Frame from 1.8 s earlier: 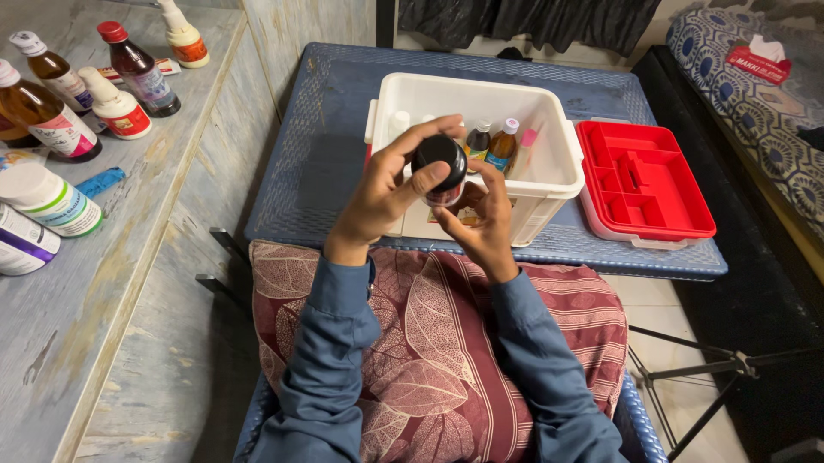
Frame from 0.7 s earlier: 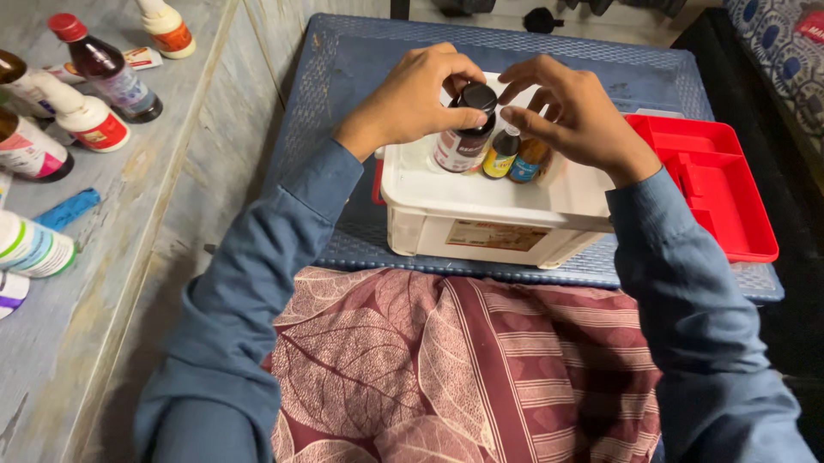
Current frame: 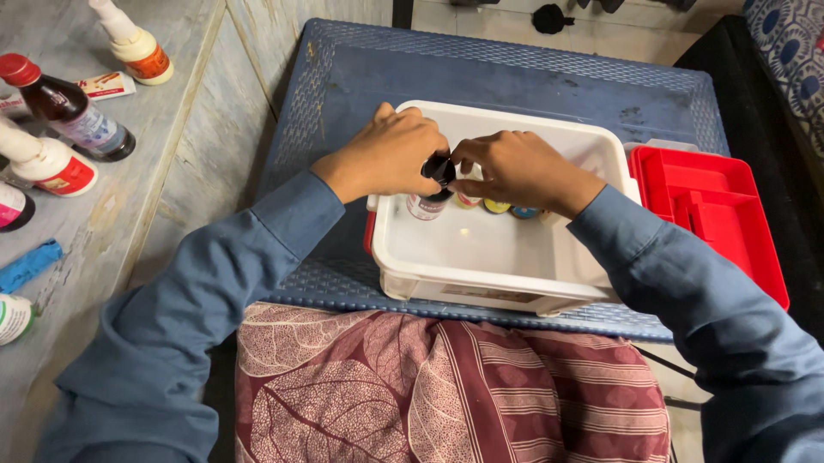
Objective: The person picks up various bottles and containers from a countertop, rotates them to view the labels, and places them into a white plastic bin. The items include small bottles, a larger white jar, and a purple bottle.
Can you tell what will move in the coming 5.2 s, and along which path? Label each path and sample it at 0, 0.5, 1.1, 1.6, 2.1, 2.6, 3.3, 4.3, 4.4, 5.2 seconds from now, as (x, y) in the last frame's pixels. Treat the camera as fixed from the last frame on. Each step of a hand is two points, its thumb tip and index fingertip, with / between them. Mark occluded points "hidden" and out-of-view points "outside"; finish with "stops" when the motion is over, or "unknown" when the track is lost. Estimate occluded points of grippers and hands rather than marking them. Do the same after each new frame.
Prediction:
dark supplement bottle with black cap: (431, 188) (419, 201) (417, 205) (418, 208) (417, 208) (420, 205) (418, 228) stops
left hand: (437, 186)/(431, 170) (414, 195)/(421, 179) (415, 185)/(420, 173) (412, 184)/(418, 176) (415, 178)/(422, 172) (413, 192)/(421, 176) (423, 268)/(414, 234) outside/(146, 405) outside/(98, 402) outside
right hand: (455, 189)/(453, 164) (441, 197)/(441, 173) (436, 202)/(441, 185) (440, 214)/(449, 207) (449, 230)/(436, 219) (459, 220)/(455, 219) (448, 290)/(432, 234) outside/(153, 460) outside outside

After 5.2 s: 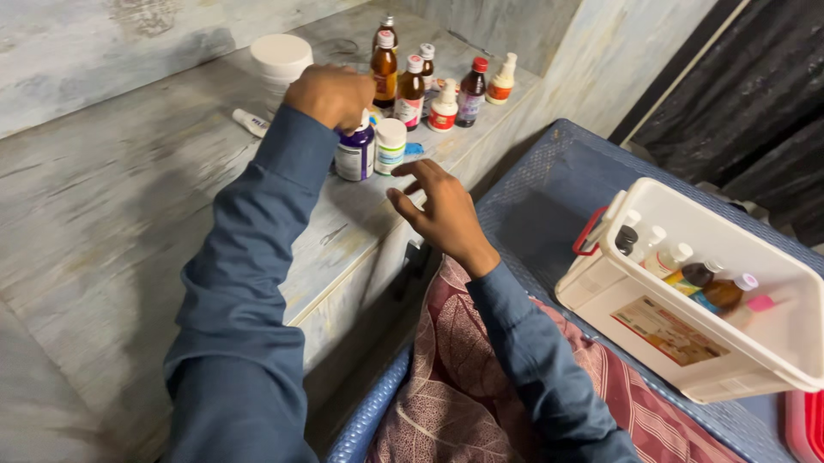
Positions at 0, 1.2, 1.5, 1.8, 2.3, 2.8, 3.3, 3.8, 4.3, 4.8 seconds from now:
purple White-Vit bottle with white cap: (355, 147) (632, 179) (739, 218) (764, 262) (708, 274) (701, 278) (702, 279) (696, 275) (698, 274) (689, 244)
left hand: (348, 116)/(356, 102) (673, 132)/(654, 131) (790, 171)/(815, 174) (815, 219)/outside (753, 243)/(773, 216) (741, 245)/(758, 225) (738, 244)/(757, 227) (735, 245)/(750, 224) (736, 247)/(747, 221) (708, 218)/(707, 189)
right hand: (388, 192)/(396, 173) (655, 201)/(636, 182) (779, 248)/(732, 218) (802, 292)/(742, 265) (743, 285)/(686, 263) (731, 283)/(694, 265) (737, 280)/(695, 264) (725, 282)/(684, 265) (750, 274)/(695, 254) (680, 276)/(696, 253)

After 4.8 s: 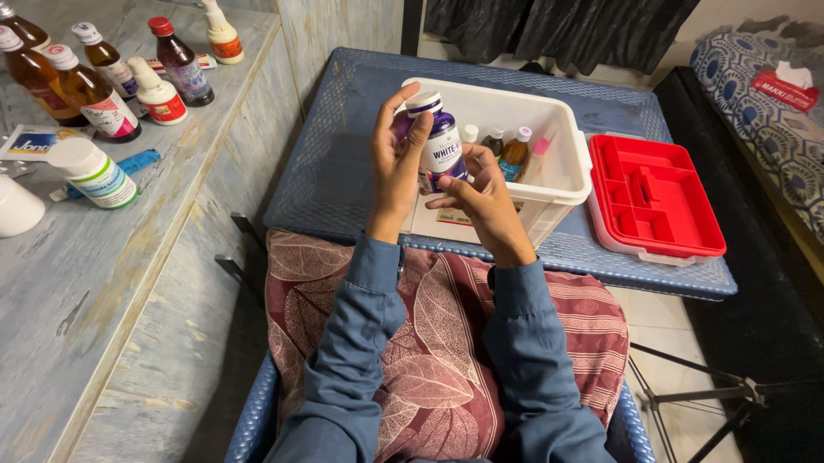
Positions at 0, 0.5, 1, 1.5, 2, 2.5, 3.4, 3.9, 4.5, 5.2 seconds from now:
purple White-Vit bottle with white cap: (439, 144) (451, 154) (473, 163) (477, 171) (476, 175) (480, 172) (463, 167) (450, 164) (454, 159) (444, 163)
left hand: (426, 116)/(420, 87) (433, 125)/(446, 98) (458, 145)/(459, 113) (465, 155)/(463, 119) (463, 155)/(466, 123) (465, 151)/(467, 121) (459, 147)/(460, 114) (438, 131)/(451, 106) (455, 151)/(450, 99) (452, 146)/(435, 113)
right hand: (444, 178)/(451, 149) (468, 176)/(455, 152) (506, 181)/(456, 166) (506, 189)/(453, 179) (505, 192)/(452, 182) (507, 186)/(452, 176) (483, 192)/(460, 162) (476, 187)/(457, 160) (479, 181)/(461, 156) (468, 184)/(453, 157)

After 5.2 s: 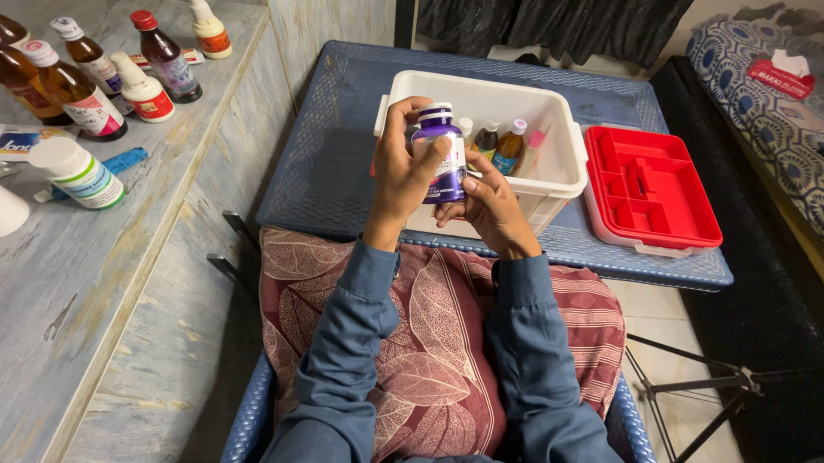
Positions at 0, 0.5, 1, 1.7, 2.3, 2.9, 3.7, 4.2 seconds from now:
purple White-Vit bottle with white cap: (439, 156) (431, 166) (443, 156) (432, 157) (436, 159) (448, 151) (466, 149) (465, 147)
left hand: (447, 138)/(430, 105) (431, 127)/(419, 114) (445, 140)/(439, 102) (432, 138)/(426, 106) (434, 144)/(435, 105) (440, 136)/(442, 91) (447, 135)/(447, 95) (450, 138)/(446, 97)
right hand: (464, 177)/(449, 150) (454, 186)/(439, 158) (468, 177)/(448, 157) (449, 186)/(450, 150) (449, 187)/(452, 150) (480, 173)/(454, 148) (499, 169)/(448, 166) (480, 170)/(475, 144)

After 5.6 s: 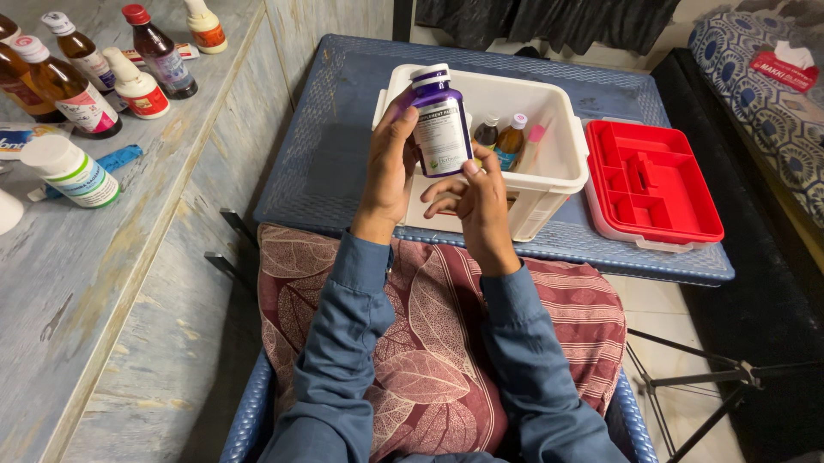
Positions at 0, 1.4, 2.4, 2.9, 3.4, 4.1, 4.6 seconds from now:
purple White-Vit bottle with white cap: (440, 123) (466, 131) (457, 136) stops
left hand: (409, 111)/(428, 86) (422, 115)/(432, 90) (427, 120)/(437, 107) stops
right hand: (471, 163)/(460, 146) (501, 168)/(453, 161) (482, 177)/(448, 156) (476, 180)/(450, 155) (475, 181)/(458, 160) (486, 178)/(457, 153) (481, 181)/(463, 158)

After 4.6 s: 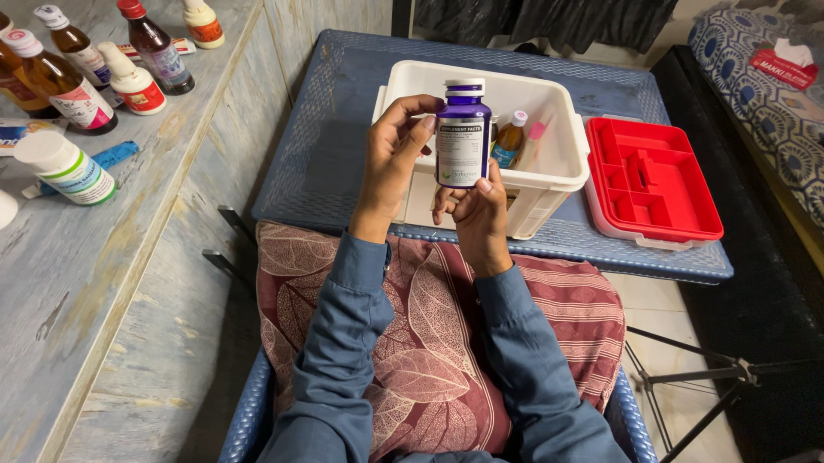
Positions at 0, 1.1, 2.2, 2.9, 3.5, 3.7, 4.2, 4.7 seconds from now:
purple White-Vit bottle with white cap: (462, 136) (464, 138) (460, 141) (464, 136) (461, 94) (467, 82) (465, 100) (454, 95)
left hand: (432, 119)/(442, 106) (435, 120)/(440, 113) (440, 124)/(448, 115) (440, 131)/(444, 100) (460, 75)/(458, 56) (470, 71)/(468, 47) (470, 102)/(471, 79) (459, 111)/(451, 91)
right hand: (484, 178)/(465, 155) (494, 178)/(460, 154) (439, 191)/(489, 158) (448, 186)/(497, 148) (466, 145)/(488, 106) (491, 105)/(506, 71) (477, 95)/(480, 70) (469, 103)/(459, 74)

